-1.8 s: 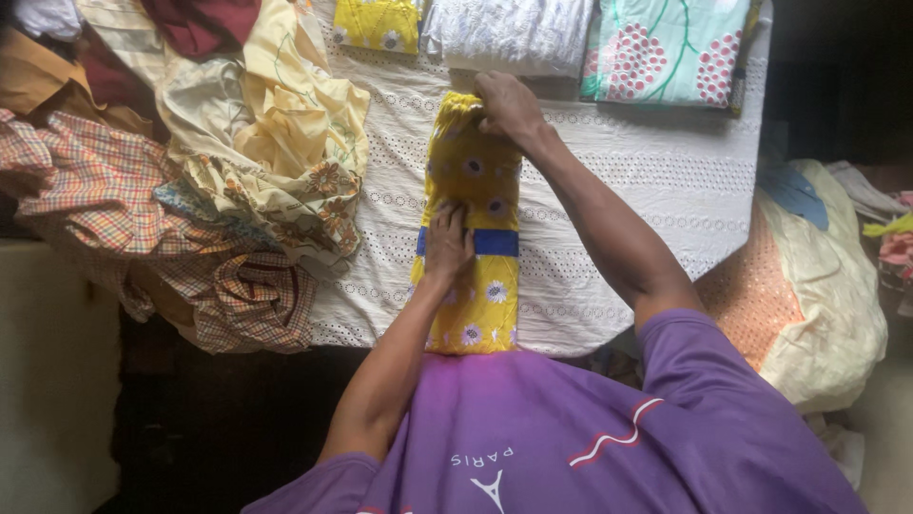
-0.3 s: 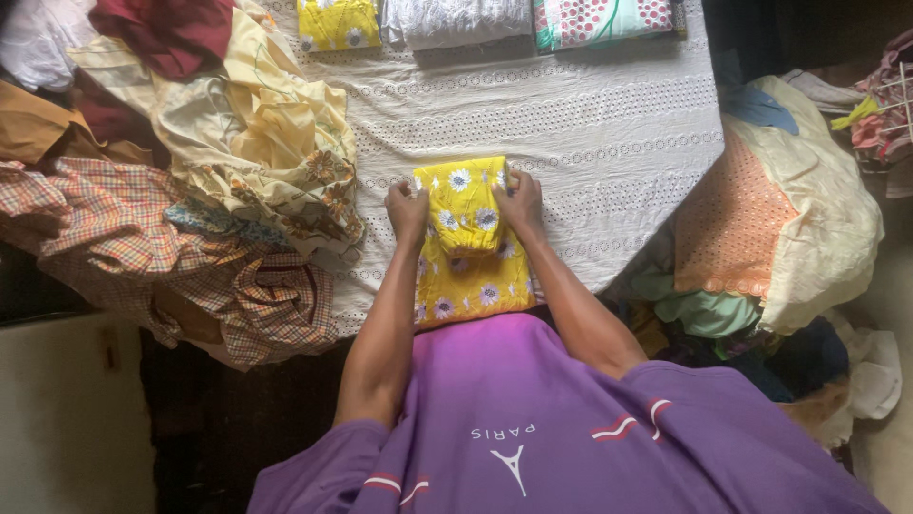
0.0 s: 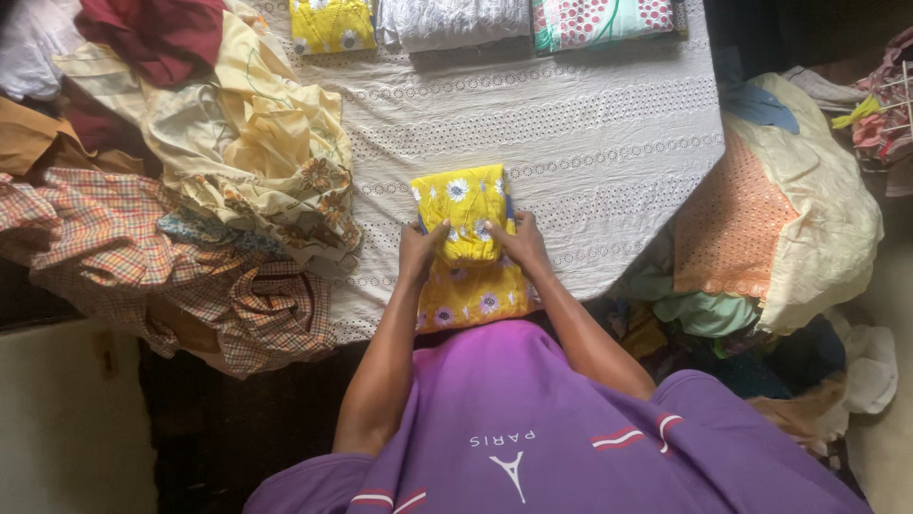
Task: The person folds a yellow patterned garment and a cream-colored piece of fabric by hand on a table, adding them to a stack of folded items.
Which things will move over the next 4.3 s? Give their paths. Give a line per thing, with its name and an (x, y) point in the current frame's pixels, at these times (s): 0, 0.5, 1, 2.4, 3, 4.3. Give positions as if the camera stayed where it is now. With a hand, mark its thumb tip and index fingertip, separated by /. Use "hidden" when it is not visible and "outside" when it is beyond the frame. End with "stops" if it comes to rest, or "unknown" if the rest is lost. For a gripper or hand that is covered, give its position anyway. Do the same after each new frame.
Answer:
yellow floral garment with blue band: (468, 248) (468, 154) (457, 157) (457, 186) (456, 169) (465, 211)
left hand: (448, 221)/(444, 221) (436, 89)/(425, 77) (427, 181)/(419, 176) (421, 125)/(407, 127) (414, 83)/(405, 79) (438, 148)/(456, 146)
right hand: (488, 226)/(520, 215) (490, 96)/(506, 85) (505, 151)/(517, 144) (479, 115)/(487, 118) (470, 61)/(479, 43) (483, 167)/(472, 161)

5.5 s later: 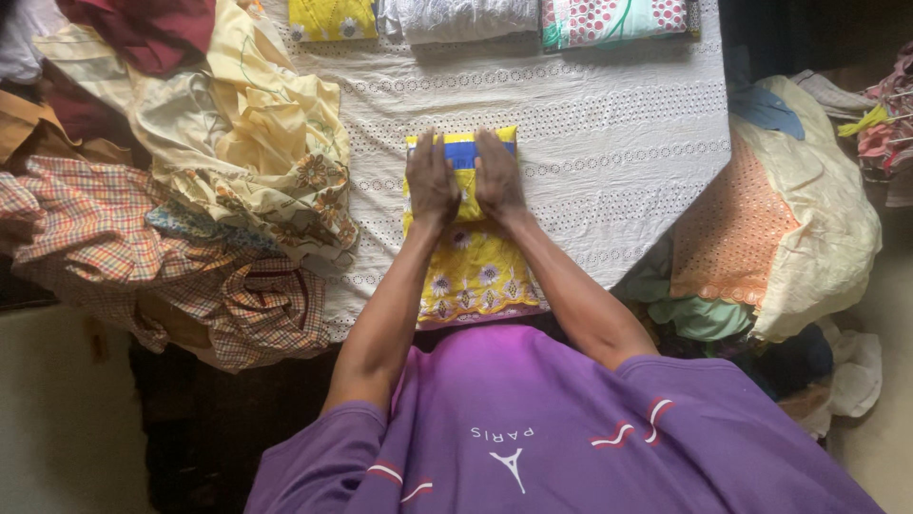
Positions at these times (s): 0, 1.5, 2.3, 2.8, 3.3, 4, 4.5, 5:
yellow floral garment with blue band: (469, 228) (469, 219) (470, 261) (460, 310) (468, 314) (469, 304) (472, 305) (480, 308)
left hand: (449, 163)/(438, 138) (446, 177)/(403, 147) (457, 236)/(453, 223) (396, 249)/(424, 245) (460, 289)/(445, 264) (473, 293)/(469, 262) (462, 289)/(430, 261) (432, 299)/(407, 293)
right hand: (479, 159)/(479, 134) (455, 171)/(463, 128) (475, 191)/(465, 176) (477, 334)/(458, 317) (513, 267)/(543, 252) (472, 288)/(478, 259) (483, 282)/(508, 247) (528, 276)/(538, 276)

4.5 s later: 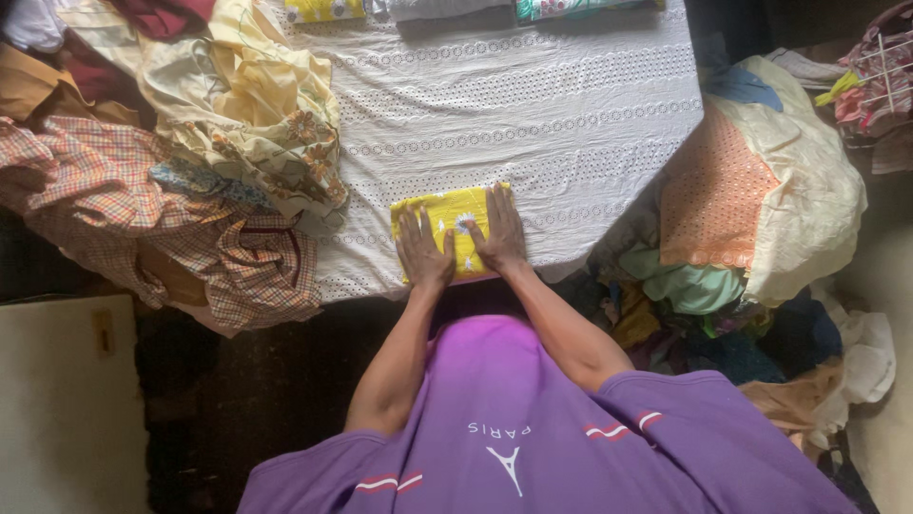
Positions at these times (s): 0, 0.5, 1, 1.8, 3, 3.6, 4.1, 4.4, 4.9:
yellow floral garment with blue band: (456, 233) (465, 241) (469, 221) (404, 84) outside outside outside stops
cream embroidered pillowcase: (271, 79) (271, 79) (271, 79) (271, 79) (271, 79) (271, 79) (271, 79) (271, 79) (296, 48)
left hand: (450, 232)/(419, 207) (422, 245)/(399, 245) (427, 225)/(430, 217) (377, 104)/(380, 99) outside outside outside outside (264, 73)/(267, 70)
right hand: (470, 224)/(492, 189) (513, 218)/(525, 224) (502, 206)/(498, 205) (444, 103)/(449, 91) outside outside outside outside (261, 36)/outside

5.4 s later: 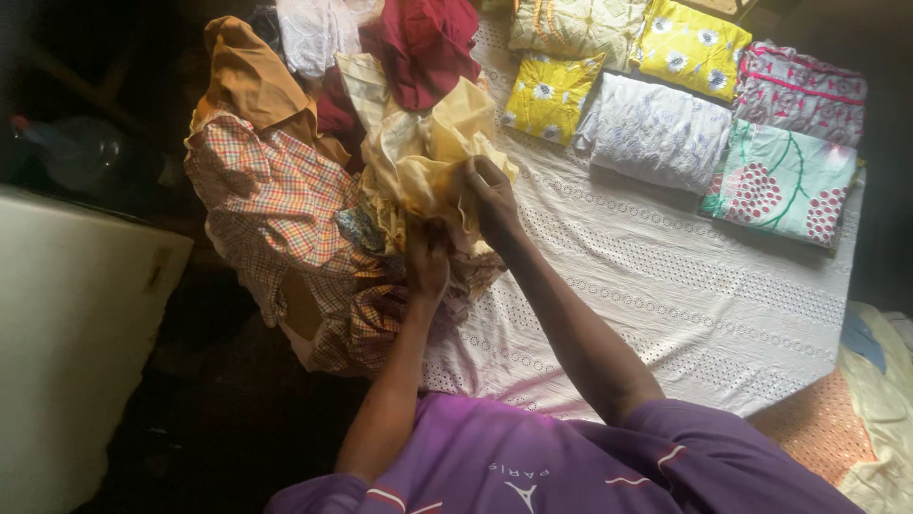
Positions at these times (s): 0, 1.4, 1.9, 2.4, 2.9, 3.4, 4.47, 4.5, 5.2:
cream embroidered pillowcase: (454, 160) (537, 402) outside outside outside outside (529, 494) (527, 494) (576, 474)
left hand: (437, 223)/(443, 228) (541, 402)/(567, 399) outside outside outside outside outside outside (454, 454)/(448, 448)
right hand: (467, 161)/(453, 167) (596, 401)/(570, 399) outside outside outside outside outside/(638, 508) outside/(645, 510) outside

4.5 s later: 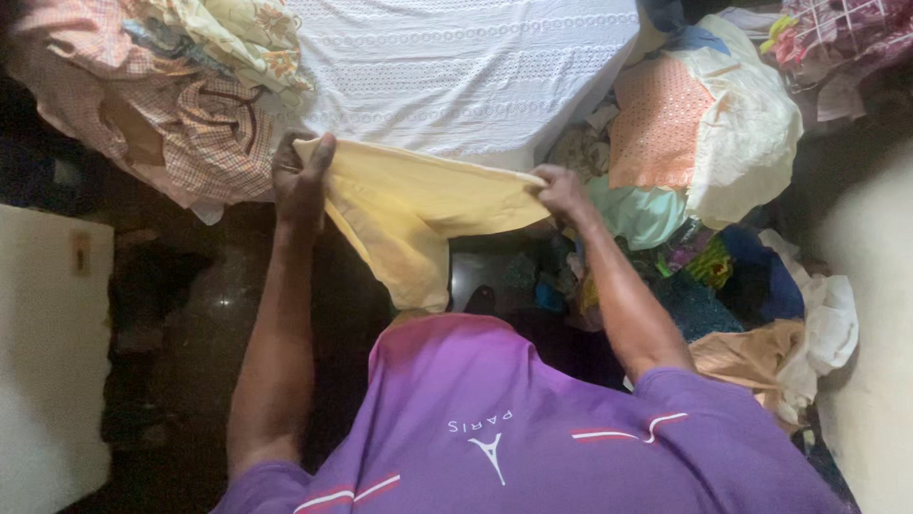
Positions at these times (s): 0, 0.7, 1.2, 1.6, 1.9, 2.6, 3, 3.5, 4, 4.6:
cream embroidered pillowcase: (411, 211) (426, 156) (421, 154) (434, 163) (452, 172) (491, 194) (523, 237) (532, 229) (489, 201) (424, 134)
left hand: (327, 138)/(321, 145) (271, 141)/(267, 142) (261, 134)/(262, 137) (279, 137)/(275, 142) (380, 156)/(383, 165) (470, 167)/(473, 175) (544, 218)/(551, 207) (439, 200)/(439, 193) (355, 206)/(351, 206) (247, 116)/(240, 116)
right hand: (529, 191)/(528, 189) (599, 77)/(603, 73) (605, 81)/(608, 84) (617, 85)/(615, 86) (511, 121)/(521, 107) (487, 182)/(477, 174) (558, 218)/(559, 208) (624, 205)/(627, 193) (616, 136)/(615, 132) (592, 45)/(595, 42)

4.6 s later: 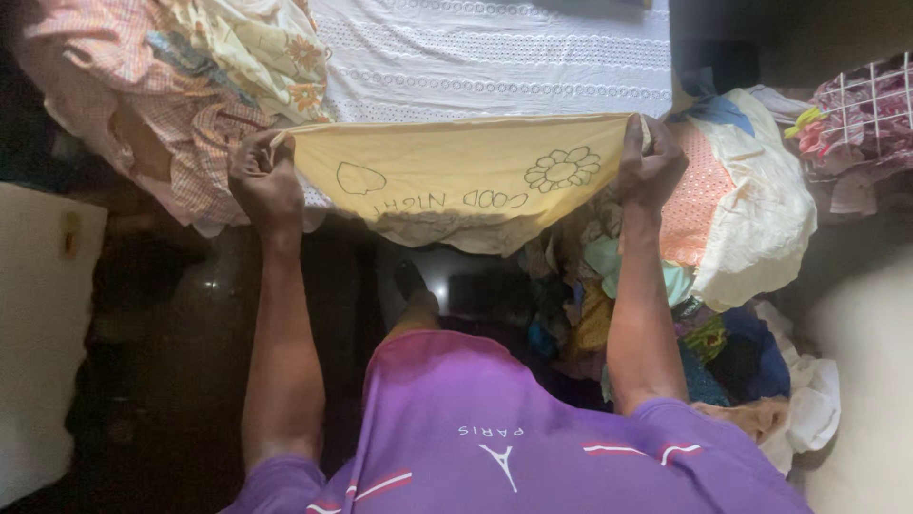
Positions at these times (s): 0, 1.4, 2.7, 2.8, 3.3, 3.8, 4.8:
cream embroidered pillowcase: (459, 178) (462, 63) (461, 46) (458, 47) (467, 67) stops
left hand: (290, 138)/(284, 136) outside (465, 74)/(468, 44) (472, 90)/(475, 60) (479, 123)/(479, 89) (481, 129)/(482, 91) (528, 166)/(519, 159)
right hand: (637, 119)/(640, 115) outside (556, 89)/(580, 90) (548, 114)/(571, 110) (586, 122)/(592, 132) (544, 153)/(560, 160) (541, 159)/(536, 161)

